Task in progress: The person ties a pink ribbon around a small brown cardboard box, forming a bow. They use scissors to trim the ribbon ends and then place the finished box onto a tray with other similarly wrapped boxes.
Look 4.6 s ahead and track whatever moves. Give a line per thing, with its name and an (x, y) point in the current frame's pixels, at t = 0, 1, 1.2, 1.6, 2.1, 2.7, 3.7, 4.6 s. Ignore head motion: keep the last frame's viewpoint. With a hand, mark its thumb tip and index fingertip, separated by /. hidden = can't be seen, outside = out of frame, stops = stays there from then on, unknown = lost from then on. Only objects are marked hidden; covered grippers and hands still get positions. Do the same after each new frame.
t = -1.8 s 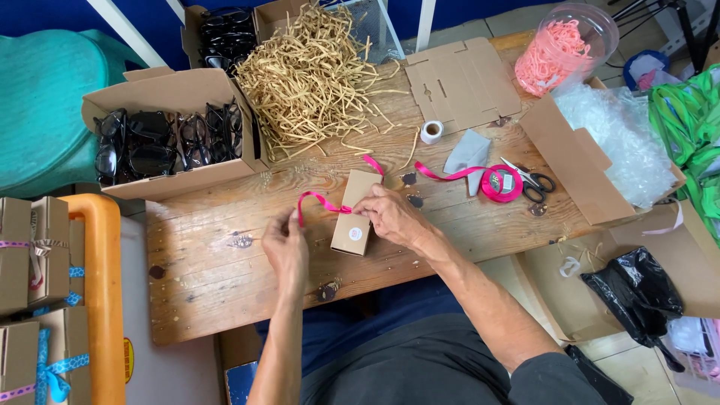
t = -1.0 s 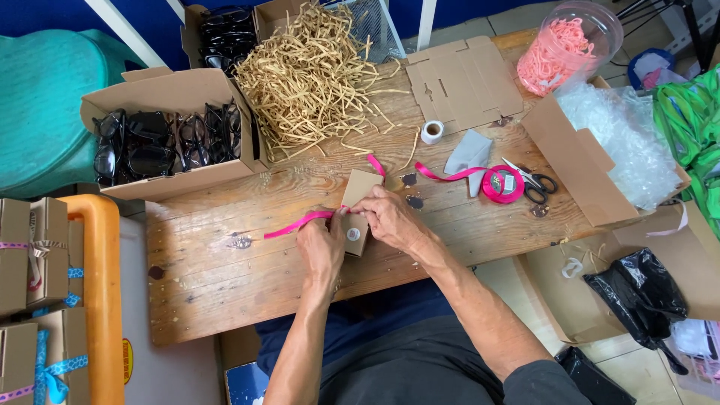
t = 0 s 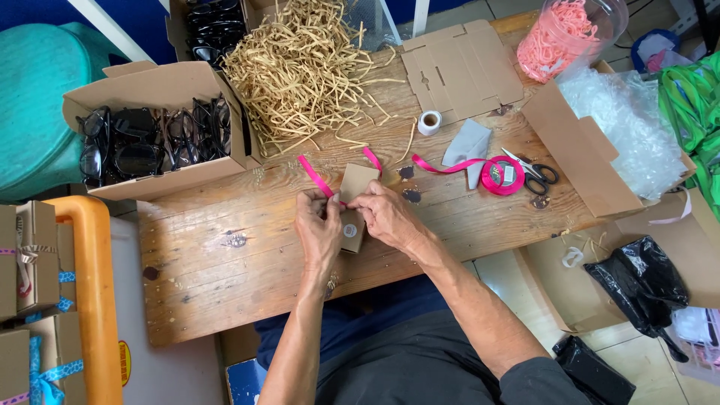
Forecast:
cut length of pink ribbon: (331, 196) (340, 208) (339, 208) (343, 203) (364, 206) (361, 207) stops
left hand: (334, 195)/(325, 193) (319, 212)/(320, 217) (328, 213)/(328, 214) (342, 207)/(345, 202) (341, 212)/(347, 205) (339, 211)/(351, 208) (345, 211)/(337, 199) (345, 211)/(336, 199)
right hand: (359, 208)/(354, 212) (359, 208)/(354, 212) (360, 208)/(356, 215) (361, 210)/(356, 215) (402, 203)/(404, 194) (384, 203)/(381, 198) (359, 208)/(367, 211) (354, 209)/(358, 189)

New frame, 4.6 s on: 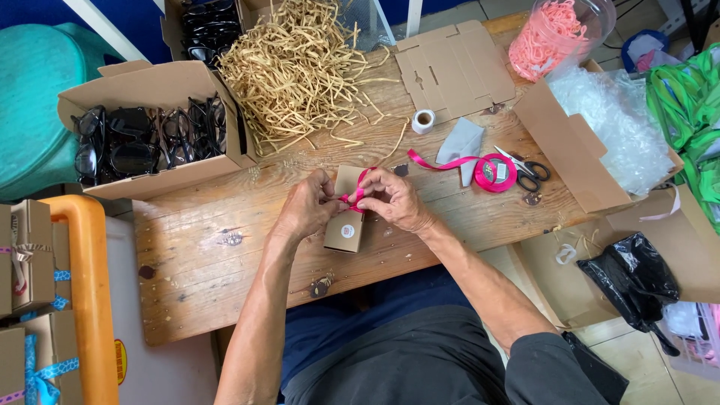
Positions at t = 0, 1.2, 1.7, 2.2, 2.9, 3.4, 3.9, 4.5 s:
cut length of pink ribbon: (354, 200) (359, 203) (337, 193) (340, 194) (347, 198) (356, 201) (352, 205) (364, 207)
left hand: (342, 208)/(333, 196) (346, 209)/(336, 197) (343, 209)/(330, 185) (340, 210)/(339, 199) (344, 210)/(339, 195) (348, 212)/(343, 201) (347, 201)/(350, 199) (354, 211)/(350, 195)
right hand: (350, 205)/(354, 185) (369, 195)/(372, 196) (338, 204)/(340, 201) (338, 198)/(339, 193) (342, 194)/(347, 193) (356, 194)/(359, 195) (353, 189)/(360, 188) (374, 200)/(375, 201)

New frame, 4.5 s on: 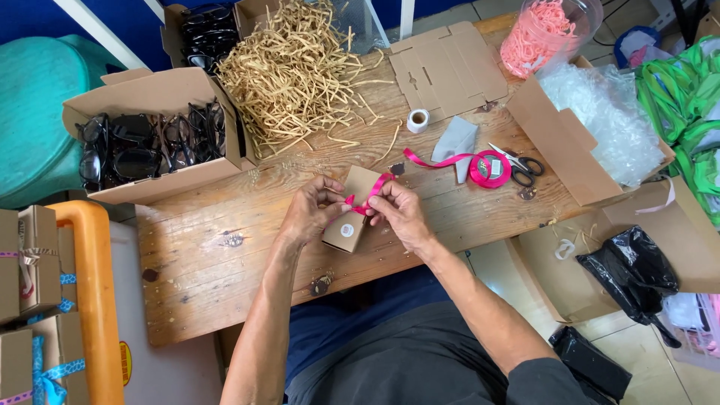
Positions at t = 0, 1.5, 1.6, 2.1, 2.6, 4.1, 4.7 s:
cut length of pink ribbon: (360, 206) (353, 202) (352, 201) (329, 195) (333, 198) (338, 199) (341, 196)
left hand: (350, 210)/(346, 194) (345, 202)/(347, 200) (345, 206)/(341, 193) (340, 213)/(333, 198) (343, 216)/(332, 194) (330, 222)/(334, 216) (342, 213)/(337, 215)
right hand: (369, 198)/(371, 200) (356, 194)/(358, 196) (353, 205)/(359, 209) (337, 204)/(338, 207) (341, 206)/(344, 209) (345, 208)/(345, 212) (343, 204)/(342, 206)

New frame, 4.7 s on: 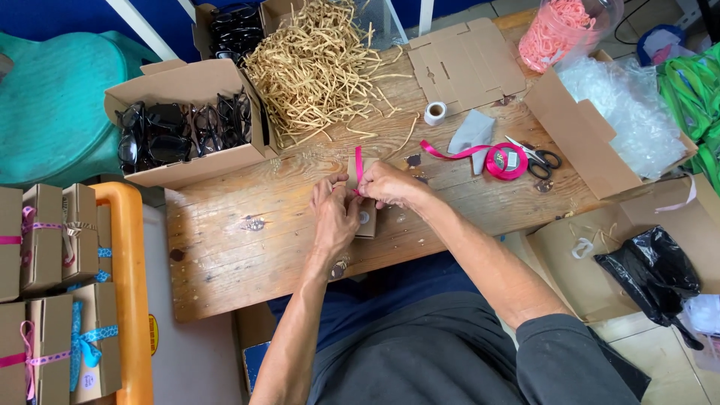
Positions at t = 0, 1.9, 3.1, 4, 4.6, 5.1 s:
small brown cardboard box: (363, 207) (354, 194) (354, 180) stops
left hand: (359, 200)/(355, 201) (628, 254)/(570, 237) (336, 188)/(312, 184) (334, 191)/(315, 180) (334, 194)/(328, 180) (332, 196)/(320, 177)
right hand: (360, 191)/(359, 194) (372, 184)/(371, 184) (362, 181)/(372, 178) (364, 181)/(370, 179) (365, 182)/(368, 179) (362, 175)/(369, 175)

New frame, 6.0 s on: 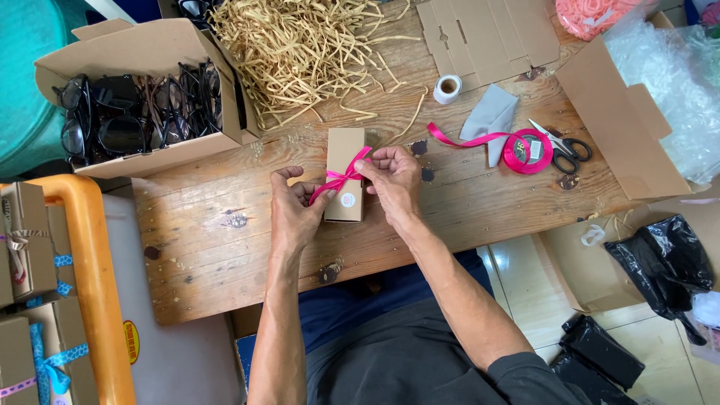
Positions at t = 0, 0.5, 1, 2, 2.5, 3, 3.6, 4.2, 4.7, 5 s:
small brown cardboard box: (345, 174) (345, 175) (345, 175) (341, 188) (333, 187) (334, 187) (340, 184) (338, 176) stops
left hand: (332, 193)/(300, 172) (331, 194)/(303, 175) (330, 193)/(305, 177) (329, 221)/(288, 174) (317, 220)/(284, 167) (313, 191)/(303, 172) (317, 183)/(326, 177) (313, 185)/(328, 172) (312, 184)/(326, 170) (319, 182)/(328, 173)
right hand: (356, 162)/(373, 157) (364, 164)/(373, 158) (366, 163)/(373, 158) (347, 213)/(346, 147) (345, 210)/(333, 167) (342, 183)/(338, 162) (344, 182)/(347, 175) (342, 185)/(339, 175) stops

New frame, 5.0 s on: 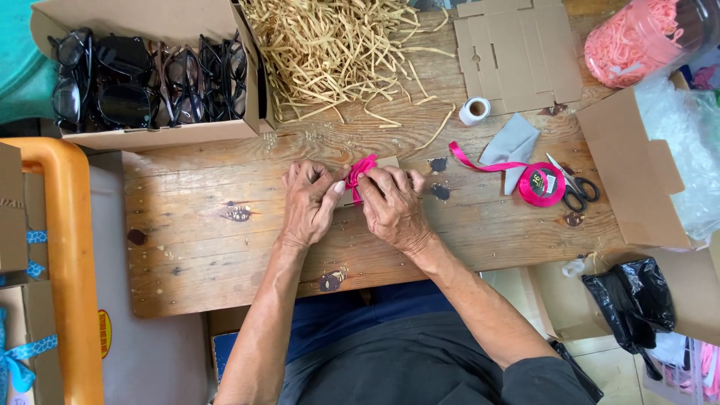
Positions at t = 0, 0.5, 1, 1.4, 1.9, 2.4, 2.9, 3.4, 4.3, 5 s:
left hand: (338, 184)/(348, 176) (358, 175)/(355, 172) (358, 175)/(354, 167) (356, 173)/(354, 167) (356, 172)/(352, 167) (352, 170)/(351, 165) (355, 171)/(352, 166) (355, 172)/(351, 167) (353, 170)/(349, 166) (352, 167)/(340, 162)
right hand: (364, 190)/(357, 178) (366, 194)/(360, 182) (367, 202)/(367, 201) (359, 206)/(344, 197) (365, 218)/(351, 204) (358, 215)/(344, 198) (345, 218)/(344, 194) (344, 223)/(355, 190) (333, 229)/(348, 195) (338, 231)/(352, 197)

